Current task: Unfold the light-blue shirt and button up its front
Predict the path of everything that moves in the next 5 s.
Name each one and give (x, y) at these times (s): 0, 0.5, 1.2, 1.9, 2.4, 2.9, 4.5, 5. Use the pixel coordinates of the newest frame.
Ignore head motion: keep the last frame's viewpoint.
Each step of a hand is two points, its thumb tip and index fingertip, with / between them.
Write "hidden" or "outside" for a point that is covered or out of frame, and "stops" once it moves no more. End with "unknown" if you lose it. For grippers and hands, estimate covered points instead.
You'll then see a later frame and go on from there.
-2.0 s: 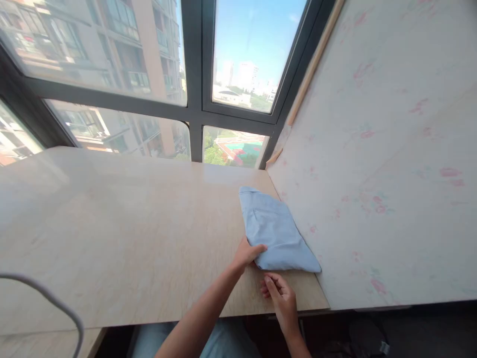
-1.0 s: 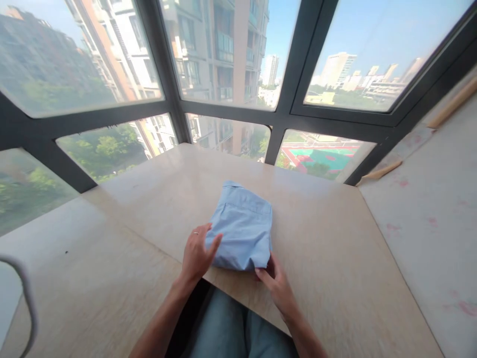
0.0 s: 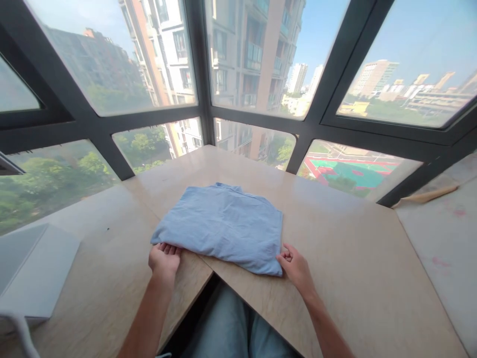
light-blue button-up shirt: (222, 228) (230, 232) (226, 227) (212, 256) (210, 268) (209, 268) (209, 269) (214, 270)
left hand: (161, 242)/(164, 238) (223, 206)/(220, 194) (210, 180)/(214, 180) (142, 322)/(136, 311) (128, 310)/(151, 301) (152, 296)/(118, 300) (174, 278)/(174, 275) unknown
right hand: (277, 254)/(280, 245) (277, 235)/(281, 229) (282, 219)/(283, 215) (245, 225)/(242, 213) outside (248, 256)/(243, 236) (240, 319)/(236, 312) (270, 236)/(277, 227)

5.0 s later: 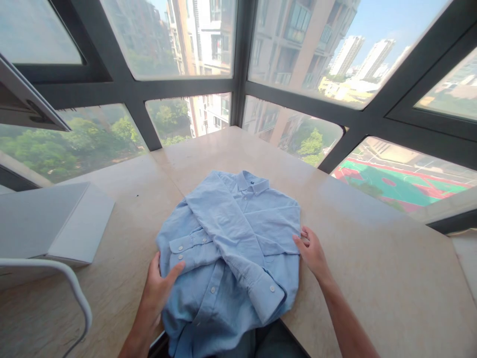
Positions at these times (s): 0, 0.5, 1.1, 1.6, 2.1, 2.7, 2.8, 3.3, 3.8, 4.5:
light-blue button-up shirt: (230, 254) (241, 244) (255, 224) (257, 225) (253, 221) (252, 224) (253, 224) (257, 230) (268, 229) (270, 233)
right hand: (294, 235)/(301, 227) (307, 210)/(309, 204) (327, 239)/(331, 234) (292, 246)/(288, 238) (288, 252)/(284, 243) (289, 252)/(287, 248) (292, 252)/(289, 251) (304, 250)/(300, 249) (315, 234)/(311, 232) (315, 222)/(313, 218)

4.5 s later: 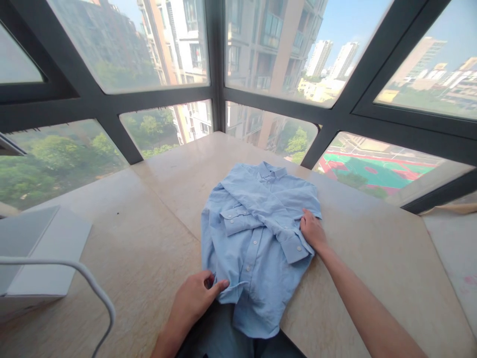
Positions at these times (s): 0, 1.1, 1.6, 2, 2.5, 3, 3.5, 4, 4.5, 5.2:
light-blue button-up shirt: (259, 235) (261, 232) (259, 232) (255, 234) (252, 229) (255, 213) (252, 217) (252, 218) (256, 221) (257, 222)
left hand: (224, 279)/(211, 291) (237, 272)/(220, 247) (201, 256)/(200, 258) (150, 267)/(141, 269) (237, 258)/(237, 246) (242, 226)/(241, 229) (238, 230)/(237, 235) (240, 234)/(238, 238) (247, 237)/(246, 241) (256, 253)/(256, 246)
right hand: (302, 218)/(299, 214) (305, 222)/(302, 220) (305, 221)/(301, 220) (304, 222)/(303, 221) (260, 266)/(253, 260) (252, 238)/(252, 236) (238, 239)/(249, 239) (247, 240)/(244, 243) (254, 248)/(256, 259) (259, 251)/(260, 257)

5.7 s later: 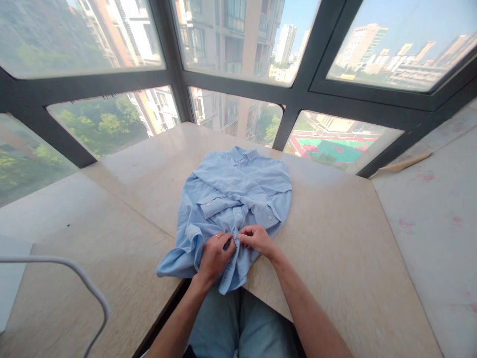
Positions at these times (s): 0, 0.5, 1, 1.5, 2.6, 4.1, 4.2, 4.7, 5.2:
left hand: (233, 239)/(235, 238) (233, 240)/(235, 240) (234, 241)/(236, 242) (234, 241)/(237, 240) (221, 243)/(218, 250) (224, 224)/(223, 215) (223, 224)/(224, 215) (214, 214)/(209, 212) (266, 228)/(265, 226)
right hand: (237, 236)/(239, 242) (235, 238)/(239, 241) (240, 239)/(243, 246) (239, 241)/(244, 246) (251, 244)/(255, 249) (180, 246)/(181, 233) (198, 245)/(195, 231) (235, 226)/(235, 223) unknown

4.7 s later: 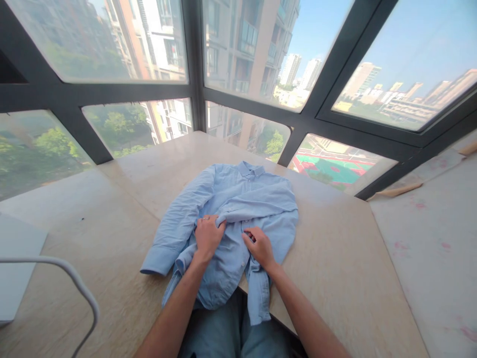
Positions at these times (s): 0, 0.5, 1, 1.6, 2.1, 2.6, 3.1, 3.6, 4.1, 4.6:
light-blue button-up shirt: (236, 219) (237, 221) (238, 224) (240, 228) stops
left hand: (223, 220)/(218, 218) (275, 238)/(273, 236) (250, 242)/(248, 235) (248, 249)/(250, 254) (247, 250)/(248, 253) (248, 250)/(248, 254) (248, 249)/(246, 255) (249, 251)/(252, 249) (251, 255)/(250, 254) (248, 251)/(249, 257)

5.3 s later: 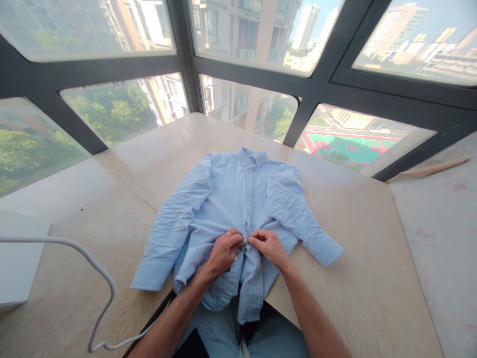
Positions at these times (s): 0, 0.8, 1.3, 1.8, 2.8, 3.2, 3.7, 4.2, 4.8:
left hand: (242, 242)/(244, 248) (233, 229)/(233, 232) (238, 224)/(238, 222) (241, 222)/(239, 229) (237, 232)/(238, 232) (241, 230)/(239, 230) (247, 230)/(250, 229) (244, 233)/(246, 235) (243, 232)/(244, 235)
right hand: (248, 239)/(248, 242) (258, 236)/(258, 240) (243, 246)/(241, 237) (239, 245)/(238, 238) (256, 233)/(257, 218) (247, 222)/(245, 224) (252, 229)/(250, 228) (249, 232)/(248, 231) (249, 230)/(245, 230)

